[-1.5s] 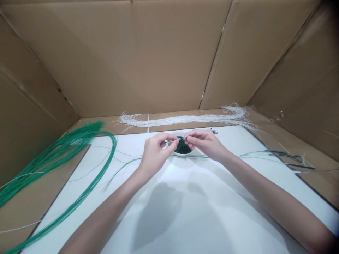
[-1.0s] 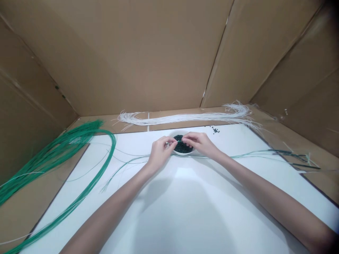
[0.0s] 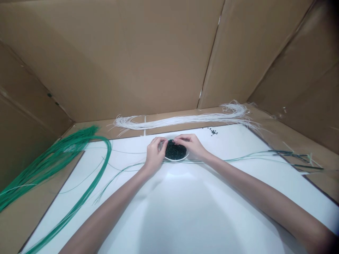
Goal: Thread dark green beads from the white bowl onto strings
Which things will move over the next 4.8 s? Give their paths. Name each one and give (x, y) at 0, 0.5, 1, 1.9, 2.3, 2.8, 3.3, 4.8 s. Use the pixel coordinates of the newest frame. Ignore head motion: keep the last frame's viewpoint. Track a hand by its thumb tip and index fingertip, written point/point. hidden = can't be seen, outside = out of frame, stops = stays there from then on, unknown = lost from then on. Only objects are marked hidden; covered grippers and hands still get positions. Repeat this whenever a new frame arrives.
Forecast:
right hand: (175, 141)/(173, 143) (176, 141)/(174, 144) (175, 141)/(174, 143) (175, 142)/(173, 142) (176, 141)/(174, 143) (177, 140)/(175, 140) (181, 138)/(179, 134) (179, 143)/(179, 138)

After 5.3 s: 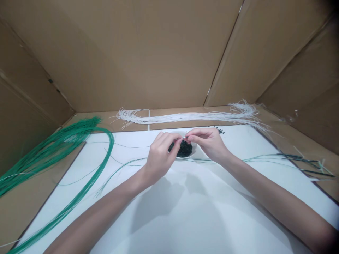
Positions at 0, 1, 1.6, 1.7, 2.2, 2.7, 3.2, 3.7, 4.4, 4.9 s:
thin green string: (181, 138) (181, 139) (181, 140) (181, 140) (181, 139) (180, 141) (171, 138) (171, 141) (178, 138) (181, 139)
left hand: (180, 142)/(182, 142) (180, 144)/(183, 143) (180, 144)/(183, 143) (181, 144)/(182, 139) (182, 142)/(182, 143) (181, 145)/(183, 144) (175, 138)/(175, 140) (174, 141)/(175, 142) (179, 141)/(180, 142) (180, 141)/(181, 143)
right hand: (188, 140)/(187, 138) (188, 140)/(187, 141) (189, 142)/(185, 142) (189, 142)/(186, 142) (188, 142)/(185, 144) (189, 144)/(189, 146) (184, 146)/(182, 142) (184, 149)/(182, 152) (188, 139)/(188, 138) (188, 140)/(189, 139)

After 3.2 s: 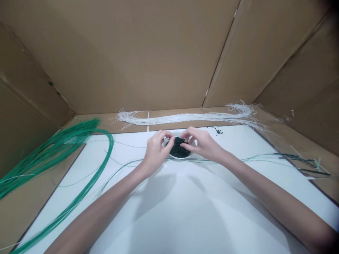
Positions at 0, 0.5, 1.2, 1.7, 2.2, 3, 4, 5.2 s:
thin green string: (169, 138) (169, 142) (176, 139) (179, 139) (179, 139) (179, 140) (178, 140) (171, 139)
left hand: (173, 138)/(174, 141) (173, 141)/(174, 143) (177, 142)/(178, 142) (178, 142)/(179, 143) (178, 142)/(180, 143) (178, 144)/(181, 143) (177, 145)/(183, 140) (174, 140)/(174, 137)
right hand: (183, 146)/(181, 143) (183, 150)/(181, 153) (186, 139)/(186, 138) (186, 140)/(187, 139) (186, 141)/(186, 140) (185, 143)/(185, 142) (185, 143)/(185, 144) (184, 151)/(181, 155)

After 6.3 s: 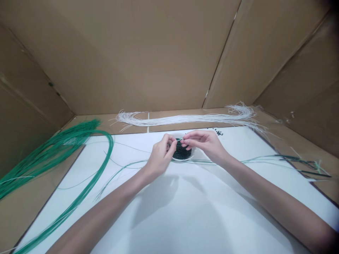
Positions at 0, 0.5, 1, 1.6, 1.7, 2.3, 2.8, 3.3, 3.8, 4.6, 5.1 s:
left hand: (176, 142)/(176, 144) (178, 143)/(179, 145) (179, 144)/(180, 146) (179, 144)/(180, 146) (179, 144)/(180, 147) (179, 143)/(180, 147) (179, 144)/(180, 146) (179, 145)/(180, 147) (181, 148)/(183, 146) (179, 149)/(180, 142) (178, 146)/(181, 145)
right hand: (187, 141)/(184, 139) (189, 139)/(184, 139) (189, 139)/(184, 140) (187, 141)/(184, 144) (187, 141)/(184, 145) (187, 142)/(184, 145) (185, 145)/(184, 144) (185, 146)/(184, 146) (184, 145)/(184, 148) (189, 141)/(190, 145) (187, 142)/(185, 146)

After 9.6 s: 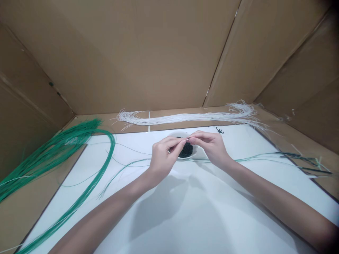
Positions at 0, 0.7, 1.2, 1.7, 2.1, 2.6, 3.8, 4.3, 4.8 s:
thin green string: (185, 139) (185, 139) (185, 139) (185, 139) (184, 140) (183, 142) (184, 140) (175, 142) (182, 141)
left hand: (184, 143)/(189, 142) (183, 143)/(188, 142) (183, 143)/(188, 142) (183, 143)/(187, 142) (183, 144)/(188, 143) (182, 145)/(184, 141) (183, 145)/(185, 144) (174, 149)/(176, 139) (182, 144)/(182, 146)
right hand: (191, 140)/(189, 141) (190, 141)/(189, 142) (190, 141)/(189, 142) (190, 142)/(189, 143) (190, 142)/(188, 143) (190, 141)/(189, 144) (193, 140)/(191, 143) (195, 134)/(194, 136) (188, 141)/(187, 142)

